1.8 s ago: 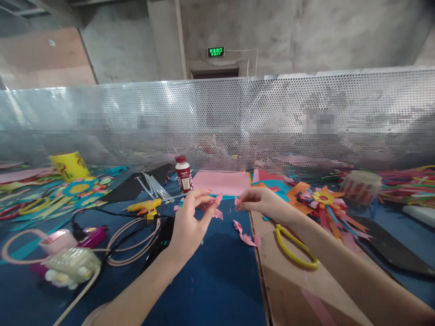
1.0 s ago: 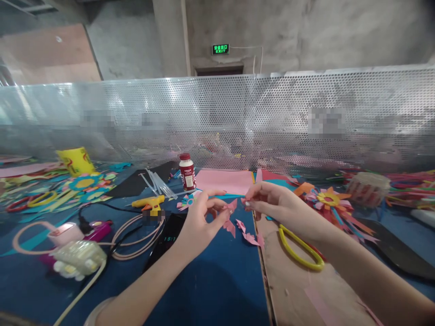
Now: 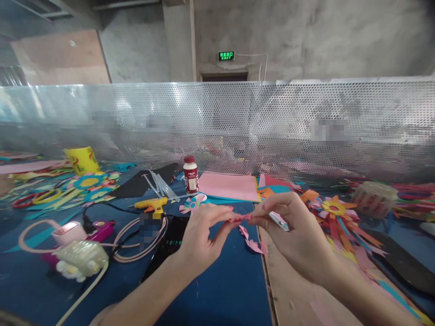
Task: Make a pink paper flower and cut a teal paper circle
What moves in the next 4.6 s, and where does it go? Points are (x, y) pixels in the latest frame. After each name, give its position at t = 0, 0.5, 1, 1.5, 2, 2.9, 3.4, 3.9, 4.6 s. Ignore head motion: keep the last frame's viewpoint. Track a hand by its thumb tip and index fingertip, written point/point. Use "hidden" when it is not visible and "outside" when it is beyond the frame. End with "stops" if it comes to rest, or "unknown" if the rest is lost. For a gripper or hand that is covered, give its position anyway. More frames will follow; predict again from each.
left hand: (230, 221)/(235, 217) (233, 222)/(230, 215) (234, 214)/(226, 205) (241, 219)/(234, 209) (241, 220)/(234, 210) (239, 219)/(232, 209) (238, 226)/(234, 202) (244, 224)/(242, 226) (240, 222)/(239, 225)
right hand: (257, 215)/(264, 210) (255, 216)/(261, 213) (246, 220)/(246, 201) (250, 218)/(254, 230) (247, 221)/(252, 233) (246, 220)/(251, 231) (244, 216)/(243, 219) (246, 215)/(248, 225) (240, 221)/(240, 217)

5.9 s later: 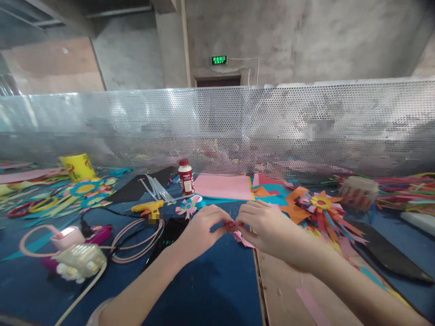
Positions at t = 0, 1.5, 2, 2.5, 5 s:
pink paper petal chain: (232, 226) (193, 193) (211, 204) (211, 211) (231, 232)
yellow hot glue gun: (150, 208) (150, 208) (137, 206) (146, 172) hidden
left hand: (233, 228)/(236, 226) (191, 199)/(192, 200) (203, 209)/(205, 208) (195, 215)/(204, 211) (223, 234)/(233, 229)

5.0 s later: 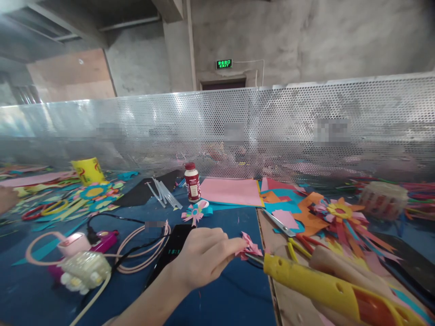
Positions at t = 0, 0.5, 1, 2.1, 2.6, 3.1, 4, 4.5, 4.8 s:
pink paper petal chain: (245, 248) (244, 242) (245, 235) (157, 190) (185, 197) (206, 202) (238, 224) (248, 235) (255, 249)
yellow hot glue gun: hidden hidden hidden (205, 190) (167, 205) (140, 216) stops
small folded pink paper petal: (256, 254) (256, 254) (256, 254) (256, 254) (256, 254) (256, 254) (264, 258) (267, 239) (264, 247)
left hand: (236, 250)/(247, 245) (236, 245)/(245, 240) (235, 239)/(241, 235) (145, 199)/(158, 201) unknown

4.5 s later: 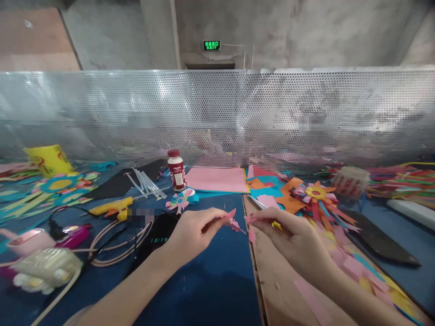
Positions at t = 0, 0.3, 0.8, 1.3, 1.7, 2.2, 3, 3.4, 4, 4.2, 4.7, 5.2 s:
pink paper petal chain: (231, 218) (238, 230) (243, 236) (243, 238) (243, 240) (242, 241) (243, 242) (248, 239) (253, 263) (253, 270) (256, 274) (247, 257)
small folded pink paper petal: (249, 220) (245, 228) (249, 232) (250, 234) (250, 235) hidden hidden hidden hidden hidden hidden hidden
left hand: (226, 221)/(232, 220) (230, 233)/(237, 230) (234, 239)/(242, 236) (235, 240)/(242, 237) (235, 240)/(245, 240) (240, 238)/(249, 238) (244, 235)/(241, 251) (247, 247)/(242, 236) (247, 271)/(252, 261) (249, 276)/(253, 267) (249, 282)/(253, 273) (248, 255)/(247, 258)
right hand: (256, 223)/(252, 222) (255, 232)/(252, 220) (263, 235)/(264, 225) (262, 238)/(263, 232) (261, 241)/(263, 235) (257, 239)/(258, 235) (251, 234)/(253, 251) (262, 241)/(262, 251) (269, 274)/(257, 269) (270, 276)/(258, 275) (267, 282)/(258, 281) (256, 268)/(250, 258)

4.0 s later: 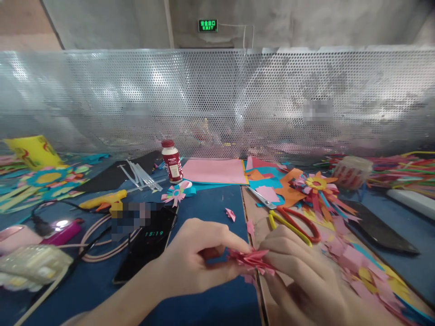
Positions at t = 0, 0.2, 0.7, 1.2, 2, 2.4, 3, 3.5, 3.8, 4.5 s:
pink paper petal chain: (251, 260) (252, 267) (254, 272) (245, 253) (236, 247) (237, 252) (237, 248) (238, 238) (241, 246) (242, 238)
left hand: (245, 268)/(251, 259) (247, 275)/(251, 265) (247, 281)/(252, 272) (246, 251)/(244, 253) (241, 251)/(236, 253) (249, 274)/(240, 263) (242, 271)/(236, 264) (244, 262)/(242, 232) (239, 248)/(237, 247) (238, 236)/(242, 235)
right hand: (268, 271)/(256, 267) (269, 273)/(257, 274) (267, 279)/(257, 280) (255, 264)/(248, 254) (246, 246)/(250, 254) (251, 247)/(273, 265) (249, 240)/(270, 255) (248, 239)/(256, 247) (246, 259)/(248, 248) (250, 244)/(247, 240)

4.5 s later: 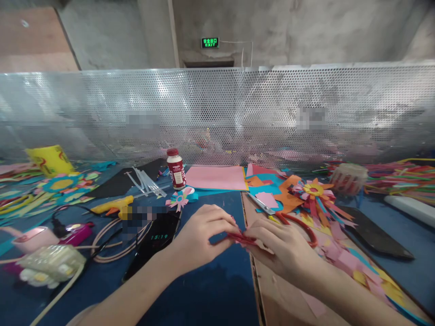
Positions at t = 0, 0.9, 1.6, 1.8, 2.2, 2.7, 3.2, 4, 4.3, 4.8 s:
pink paper petal chain: (241, 239) (243, 242) (223, 210) (218, 202) (205, 193) (203, 191) (202, 189) (211, 203) stops
yellow hot glue gun: (115, 206) (115, 206) (115, 206) (115, 206) (103, 210) (153, 189) (249, 147) (276, 218) stops
right hand: (248, 245)/(246, 241) (248, 241)/(245, 243) (189, 211)/(198, 210) (117, 210)/(126, 206) (110, 220)/(116, 210) unknown

